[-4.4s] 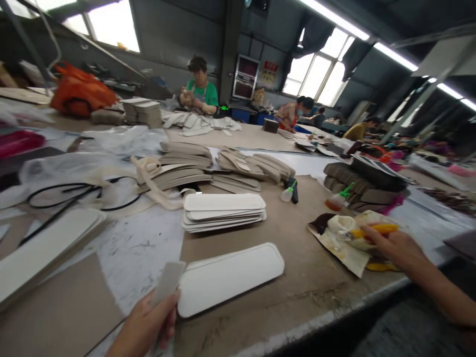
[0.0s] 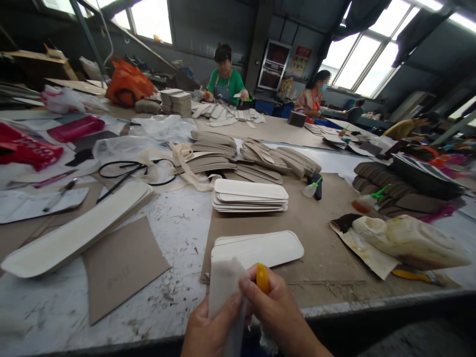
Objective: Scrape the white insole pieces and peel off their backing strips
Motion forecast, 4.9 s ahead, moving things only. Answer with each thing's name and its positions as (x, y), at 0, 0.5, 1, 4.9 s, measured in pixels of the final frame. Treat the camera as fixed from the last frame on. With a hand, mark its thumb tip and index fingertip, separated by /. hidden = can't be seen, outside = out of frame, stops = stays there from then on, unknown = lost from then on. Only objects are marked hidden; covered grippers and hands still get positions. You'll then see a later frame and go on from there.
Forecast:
yellow-handled glue brush: (263, 283) (269, 264) (281, 243) hidden
bundle of translucent white strips: (222, 302) (203, 300) (186, 297) hidden
single translucent white strip: (232, 288) (244, 273) (293, 296) hidden
right hand: (242, 275)/(246, 288) (252, 251)/(259, 263) (259, 247)/(270, 261) unknown

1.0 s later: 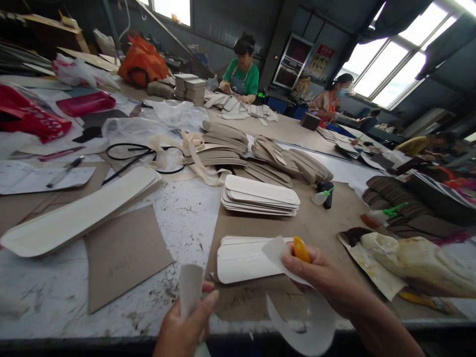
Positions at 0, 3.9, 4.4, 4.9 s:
yellow-handled glue brush: (301, 256) hidden (352, 294) (332, 260)
white rounded insole piece: (251, 261) (251, 261) (269, 273) (261, 240)
bundle of translucent white strips: (191, 297) hidden hidden (204, 230)
single translucent white strip: (312, 317) hidden (256, 267) (258, 240)

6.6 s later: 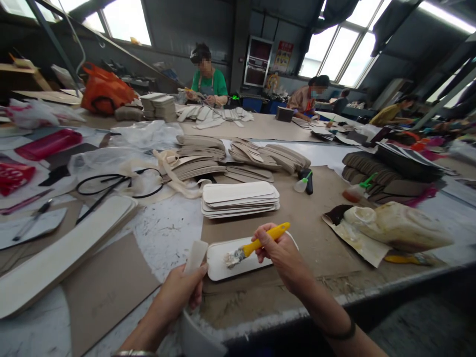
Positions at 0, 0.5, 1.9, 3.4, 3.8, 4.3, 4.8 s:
yellow-handled glue brush: (257, 244) (248, 252) (274, 251) (288, 245) (289, 253) (301, 243) (241, 262)
left hand: (211, 263)/(201, 287) (211, 268)/(207, 278) (214, 269)/(204, 283) (213, 271)/(207, 277) (213, 270)/(206, 282) (213, 268)/(206, 282) (211, 272)/(205, 278)
right hand: (258, 227)/(257, 236) (243, 239)/(246, 246) (267, 247)/(267, 252) (279, 242)/(278, 246) (280, 248)/(277, 252) (290, 241)/(289, 244) (239, 255)/(238, 261)

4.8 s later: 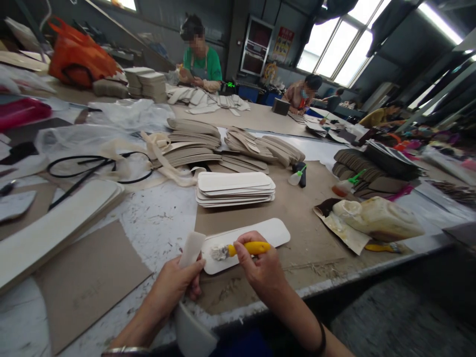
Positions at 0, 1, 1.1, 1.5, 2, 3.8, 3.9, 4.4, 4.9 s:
yellow-handled glue brush: (241, 250) (315, 229) (316, 230) (293, 231) (276, 248) (230, 239) (224, 238) (222, 239) (219, 240)
bundle of translucent white strips: (190, 268) (192, 256) (191, 257) (192, 259) (185, 266) (224, 328) (222, 319) (225, 305) (223, 303)
left hand: (208, 260)/(201, 266) (211, 256)/(197, 279) (211, 257)/(197, 279) (212, 258)/(199, 279) (208, 256)/(197, 258) (208, 310)/(218, 303) (207, 293)/(215, 284) (206, 279)/(214, 264) (204, 279)/(214, 262)
right hand: (238, 243)/(238, 249) (313, 223)/(311, 227) (313, 224)/(311, 227) (287, 227)/(285, 231) (271, 228)/(264, 243) (229, 252)/(240, 251) (224, 250)/(233, 251) (221, 248)/(226, 252) (219, 248)/(223, 250)

